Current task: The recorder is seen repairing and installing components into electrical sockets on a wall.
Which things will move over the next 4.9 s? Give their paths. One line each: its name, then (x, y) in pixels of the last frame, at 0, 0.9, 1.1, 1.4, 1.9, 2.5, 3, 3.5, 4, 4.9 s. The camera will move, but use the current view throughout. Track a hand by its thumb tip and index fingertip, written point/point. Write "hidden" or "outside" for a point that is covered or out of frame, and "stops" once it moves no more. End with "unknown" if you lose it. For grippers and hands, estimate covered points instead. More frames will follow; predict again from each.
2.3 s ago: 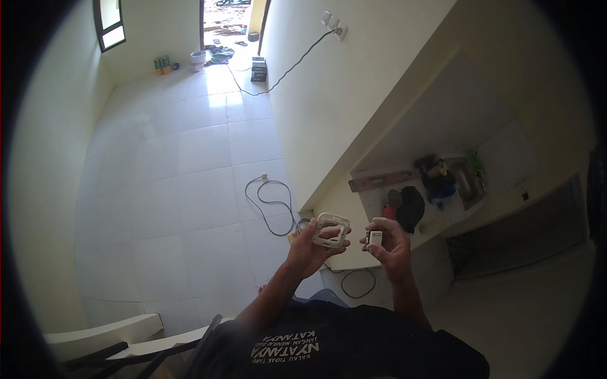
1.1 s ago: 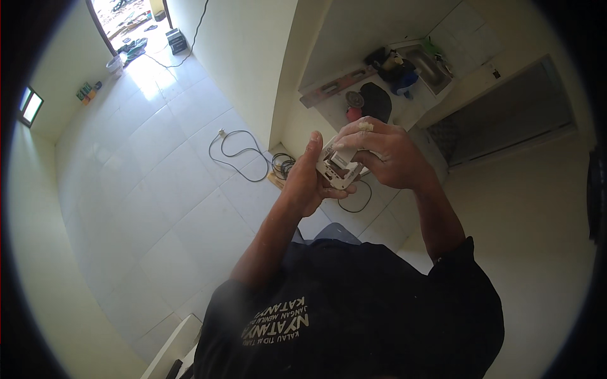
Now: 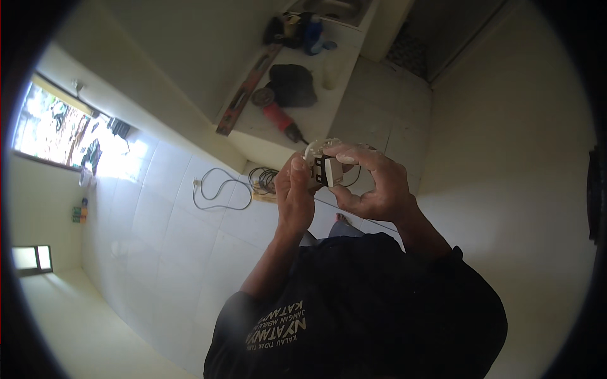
white square switch mounting frame: (313, 163) (426, 119) (433, 115) (435, 111) (448, 117) (447, 115) (452, 111) (454, 113) (457, 114) (457, 109)
white rocker switch module: (327, 171) (467, 117) (453, 113) (455, 109) (454, 110) (462, 110) (459, 109) (456, 117) (458, 115) (457, 110)
left hand: (289, 160)/(320, 153) (413, 90)/(425, 108) (428, 86)/(435, 108) (429, 84)/(439, 109) (436, 89)/(456, 110) (439, 87)/(457, 109) (453, 101)/(455, 107) (459, 115)/(454, 108) (459, 115)/(452, 107) (456, 109)/(449, 102)
right hand: (336, 187)/(338, 153) (462, 118)/(462, 109) (455, 113)/(452, 107) (459, 115)/(454, 102) (454, 117)/(458, 106) (461, 117)/(468, 108) (458, 120)/(463, 111) (464, 124)/(470, 113) (465, 120)/(461, 118) (461, 119)/(464, 113)

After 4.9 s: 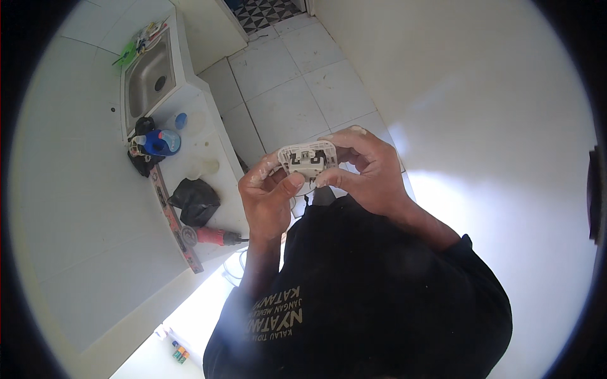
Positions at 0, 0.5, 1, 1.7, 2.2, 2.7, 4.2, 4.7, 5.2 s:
white square switch mounting frame: (307, 159) (305, 162) (302, 148) (303, 41) (258, 13) outside (150, 36) stops
white rocker switch module: (307, 162) (304, 165) (305, 136) (299, 43) (255, 15) (213, 2) (150, 36) stops
white printed plastic packet: hidden hidden hidden hidden hidden (136, 11) (140, 39) (130, 39) (132, 40)
left hand: (300, 177)/(293, 149) (301, 180)/(290, 154) (282, 164)/(282, 127) (302, 37)/(290, 38) (254, 13)/(251, 14) outside/(209, 1) (143, 36)/(144, 36) (145, 37)/(140, 45) (146, 38)/(142, 44)
right hand: (320, 178)/(323, 143) (318, 180)/(321, 154) (326, 128)/(310, 122) (322, 27)/(310, 35) (267, 2)/(263, 8) outside (147, 35)/(144, 37) (155, 38)/(154, 38) (156, 34)/(158, 34)

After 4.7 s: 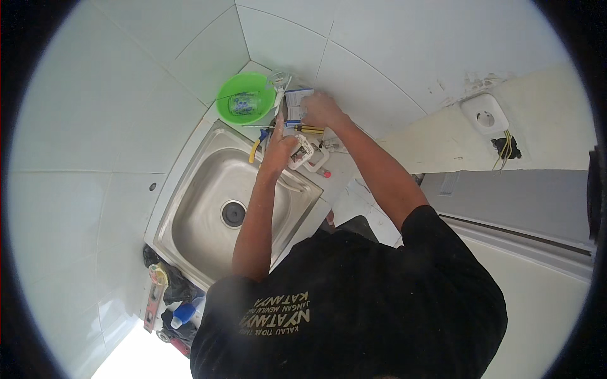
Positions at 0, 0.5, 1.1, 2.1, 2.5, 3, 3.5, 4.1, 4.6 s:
white square switch mounting frame: (300, 152) (303, 149) (304, 149) (329, 160) (386, 186) (383, 212) (380, 233) (379, 237) (379, 244)
white rocker switch module: (299, 152) (301, 151) (302, 150) (335, 159) (391, 186) (389, 212) (388, 232) (377, 240) (375, 248)
white rocker switch module: hidden hidden hidden (375, 150) (420, 203) (412, 236) (398, 257) (397, 254) (390, 257)
white printed plastic packet: (282, 93) (281, 95) (293, 98) stops
left hand: (296, 138)/(281, 113) (296, 137)/(285, 113) (298, 135)/(294, 122) (325, 137)/(345, 140) (385, 157)/(402, 173) (392, 179)/(405, 203) (398, 206)/(404, 223) (401, 216)/(409, 234) (398, 221)/(408, 241)
right hand: (308, 117)/(309, 108) (316, 119)/(318, 116) (311, 108)/(314, 106) (377, 161)/(376, 137) (415, 216)/(429, 188) (410, 246)/(413, 226) (392, 264)/(403, 252) (395, 260)/(408, 248) (378, 268)/(398, 250)

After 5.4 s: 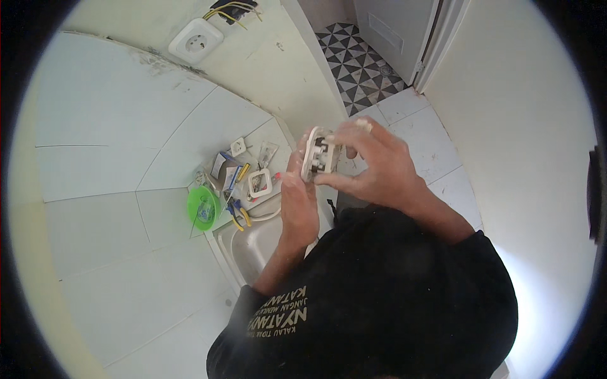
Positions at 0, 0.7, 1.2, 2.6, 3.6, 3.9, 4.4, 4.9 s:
white square switch mounting frame: (317, 154) (319, 158) (319, 156) (247, 189) (244, 173) (246, 174) (250, 173) (246, 176)
white rocker switch module: hidden hidden hidden (246, 180) (240, 169) (243, 172) (249, 171) (241, 172)
white rocker switch module: (324, 156) (324, 163) (323, 160) (248, 191) (250, 178) (252, 182) (257, 180) (249, 183)
left hand: (291, 166)/(310, 137) (332, 181)/(312, 155) (321, 178)/(302, 160) (253, 201)/(239, 170) (230, 185)/(241, 172) (225, 183)/(242, 170) (229, 181)/(251, 173) (225, 182)/(243, 174)
right hand: (323, 184)/(334, 141) (330, 170)/(329, 132) (332, 170)/(325, 136) (265, 172)/(247, 159) (247, 154)/(246, 162) (251, 161)/(251, 165) (255, 160)/(256, 163) (254, 163)/(251, 170)

